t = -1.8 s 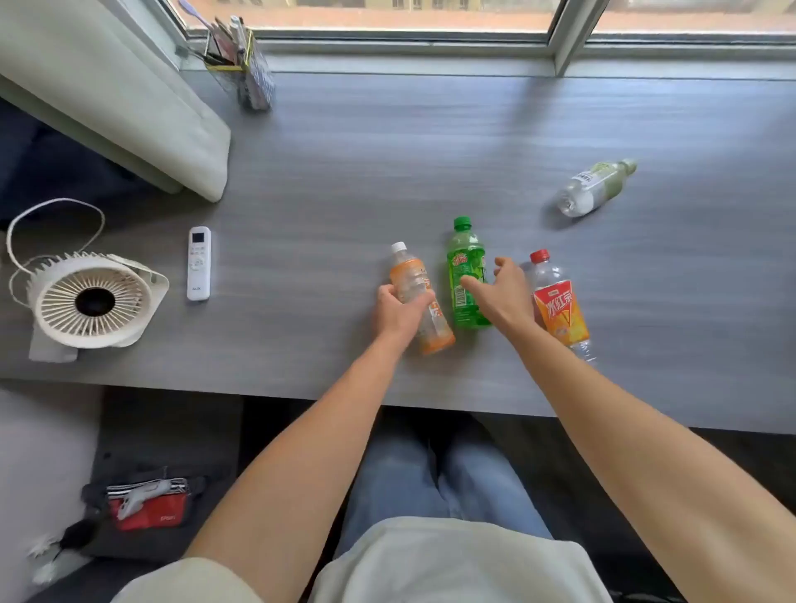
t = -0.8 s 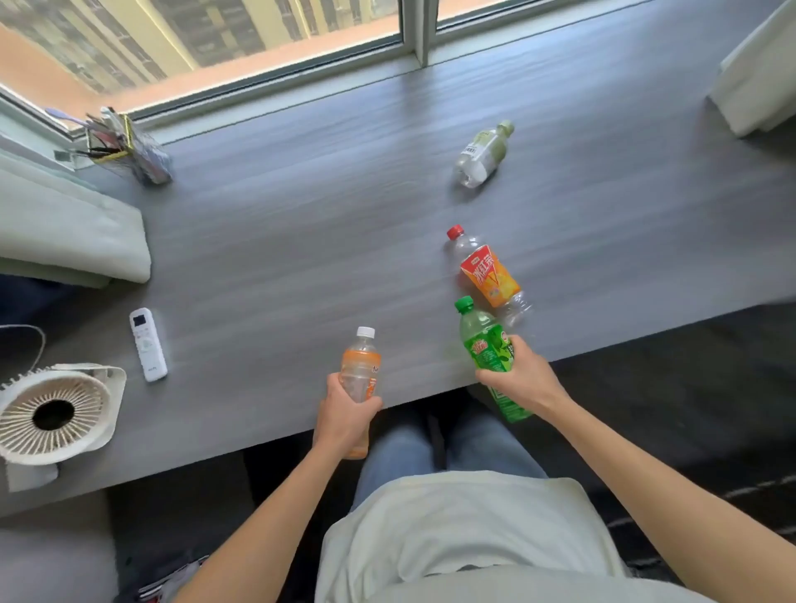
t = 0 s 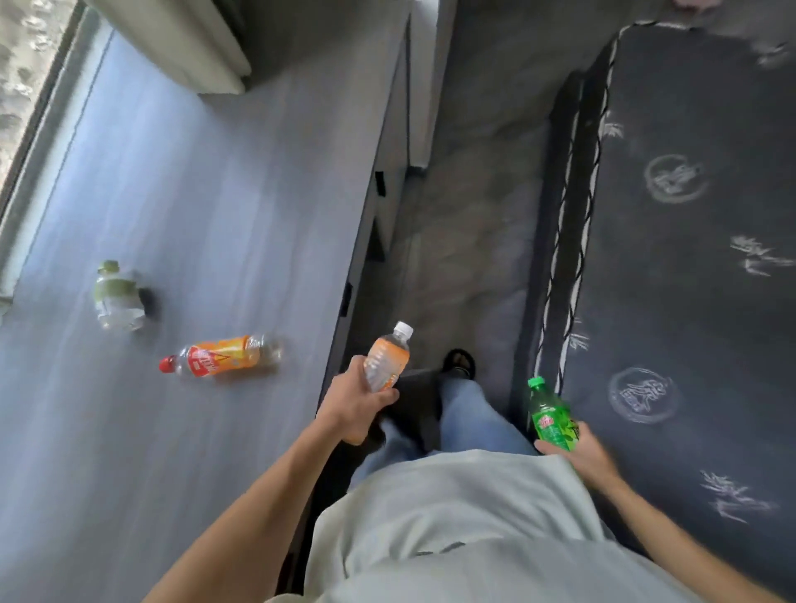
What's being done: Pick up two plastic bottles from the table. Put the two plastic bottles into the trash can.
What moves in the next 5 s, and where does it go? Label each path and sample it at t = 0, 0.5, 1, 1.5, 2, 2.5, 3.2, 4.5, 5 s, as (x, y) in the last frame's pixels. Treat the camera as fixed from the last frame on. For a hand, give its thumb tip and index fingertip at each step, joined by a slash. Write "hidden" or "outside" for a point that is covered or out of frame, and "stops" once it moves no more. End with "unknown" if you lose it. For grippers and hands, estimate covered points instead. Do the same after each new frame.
orange-label bottle with white cap: (378, 377) (411, 317) (440, 165) (517, 28) outside outside outside outside outside
bright green plastic bottle: (557, 431) (605, 314) (623, 215) (660, 140) outside outside outside outside outside
left hand: (396, 393)/(373, 376) (415, 339)/(391, 323) (445, 194)/(419, 190) (518, 65)/(493, 62) (504, 34)/(471, 41) outside outside outside outside
right hand: (535, 448)/(559, 437) (585, 312)/(601, 314) (601, 215)/(612, 220) (644, 144)/(653, 153) outside outside outside outside outside

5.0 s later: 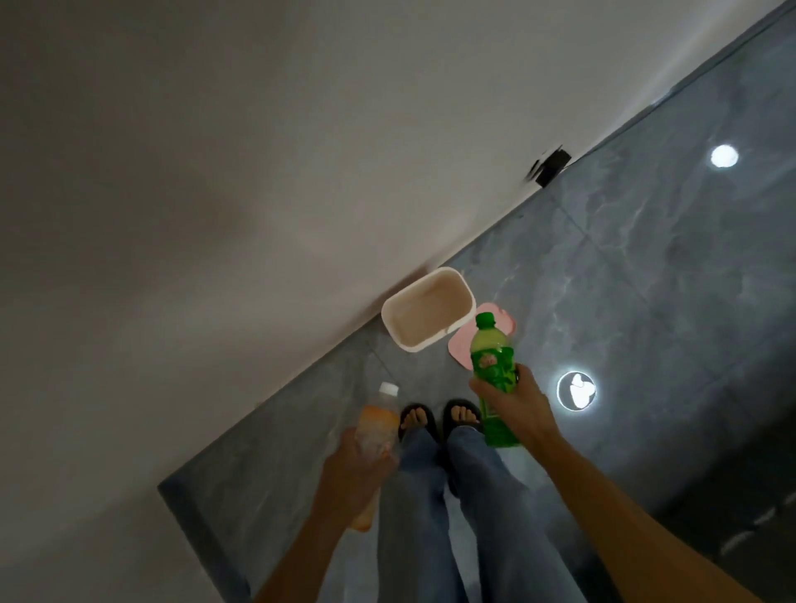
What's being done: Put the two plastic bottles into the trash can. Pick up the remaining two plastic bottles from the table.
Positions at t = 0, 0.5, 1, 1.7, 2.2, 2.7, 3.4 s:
orange-label bottle with white cap: (373, 455) (395, 315) (409, 304) (429, 307) stops
bright green plastic bottle: (495, 379) (433, 314) (434, 311) (439, 317) stops
left hand: (395, 457)/(368, 439) (408, 322)/(392, 309) (420, 318)/(406, 297) (438, 325)/(428, 303) (429, 317)/(425, 296) (415, 373)/(416, 368) (337, 538)/(336, 531)
right hand: (471, 383)/(498, 374) (426, 308)/(438, 311) (419, 298)/(432, 316) (437, 325)/(467, 301) (440, 327)/(465, 303) (474, 383)/(472, 376) (621, 597)/(607, 586)

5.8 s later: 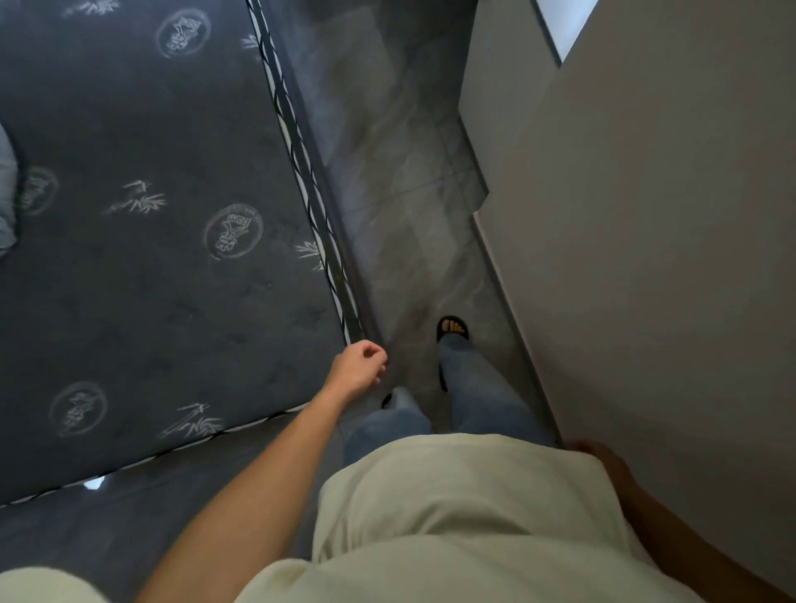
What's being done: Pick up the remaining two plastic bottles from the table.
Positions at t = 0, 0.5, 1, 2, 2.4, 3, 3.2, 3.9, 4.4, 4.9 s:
left hand: (382, 358)/(385, 364) (334, 358)/(337, 360) (312, 131)/(317, 136) outside outside outside outside outside outside outside

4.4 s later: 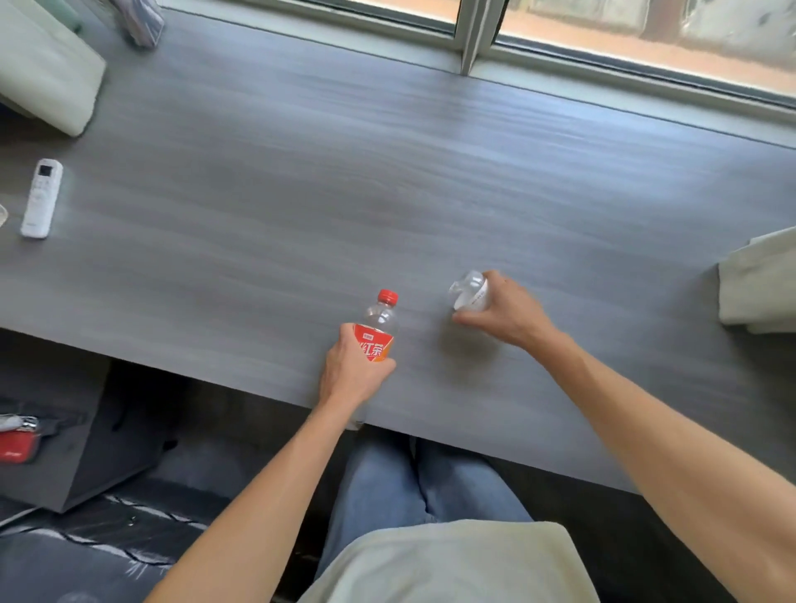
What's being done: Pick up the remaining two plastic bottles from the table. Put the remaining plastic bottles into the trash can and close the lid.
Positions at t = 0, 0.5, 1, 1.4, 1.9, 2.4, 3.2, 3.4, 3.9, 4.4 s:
red-capped bottle with red and yellow label: (368, 356) (345, 429) (419, 444) (541, 541) (590, 540) outside outside outside outside outside
clear bottle with pale green label: (490, 300) (536, 454) outside outside outside outside outside outside outside outside
left hand: (388, 362)/(361, 339) (362, 446)/(350, 412) (424, 474)/(428, 429) (536, 574)/(554, 531) (580, 575)/(589, 531) outside outside outside outside outside
right hand: (456, 317)/(478, 293) (507, 445)/(527, 425) outside outside outside outside outside outside outside outside

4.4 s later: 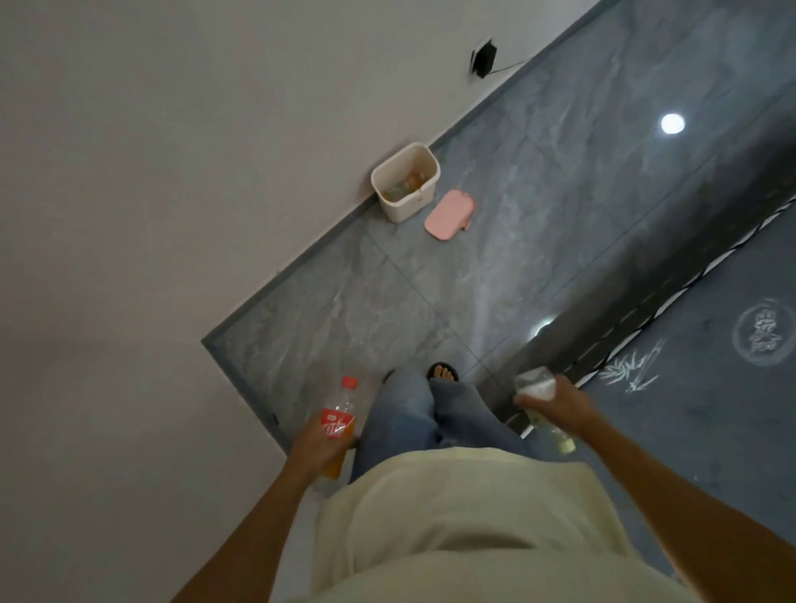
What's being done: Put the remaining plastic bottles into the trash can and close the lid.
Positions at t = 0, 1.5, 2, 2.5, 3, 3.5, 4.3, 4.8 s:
red-capped bottle with red and yellow label: (333, 436) (389, 208) (388, 175) (401, 182) stops
clear bottle with pale green label: (546, 408) (474, 152) (411, 181) (419, 193) stops
left hand: (362, 440)/(341, 424) (406, 171)/(387, 174) (402, 163)/(386, 152) (410, 173)/(399, 159) (412, 184)/(400, 169) (406, 184)/(401, 169) (453, 236)/(450, 233) (445, 228)/(447, 229)
right hand: (516, 405)/(540, 394) (460, 151)/(464, 131) (404, 185)/(396, 168) (407, 189)/(402, 185) (420, 194)/(418, 192) (426, 197)/(418, 191) (467, 232)/(460, 221) (465, 225)/(460, 220)

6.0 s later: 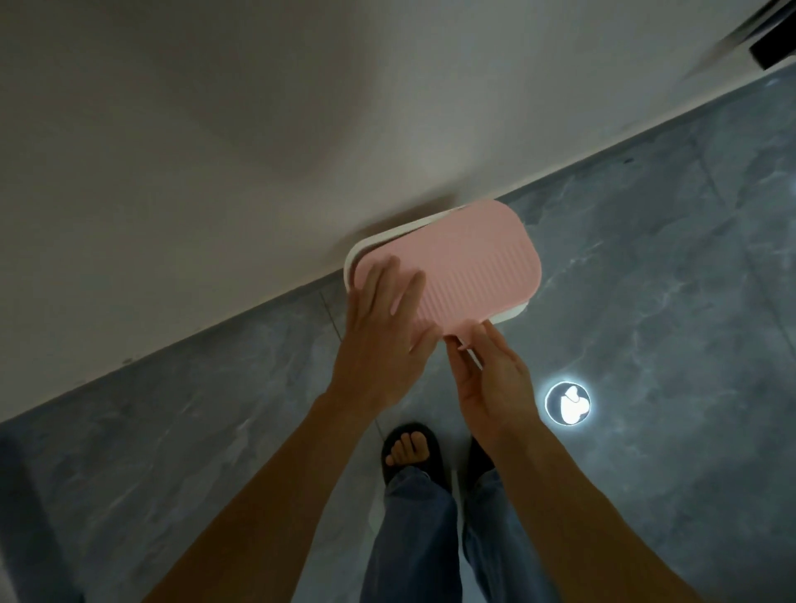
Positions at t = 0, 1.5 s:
right hand: (466, 329)/(456, 317) (449, 330)/(446, 338)

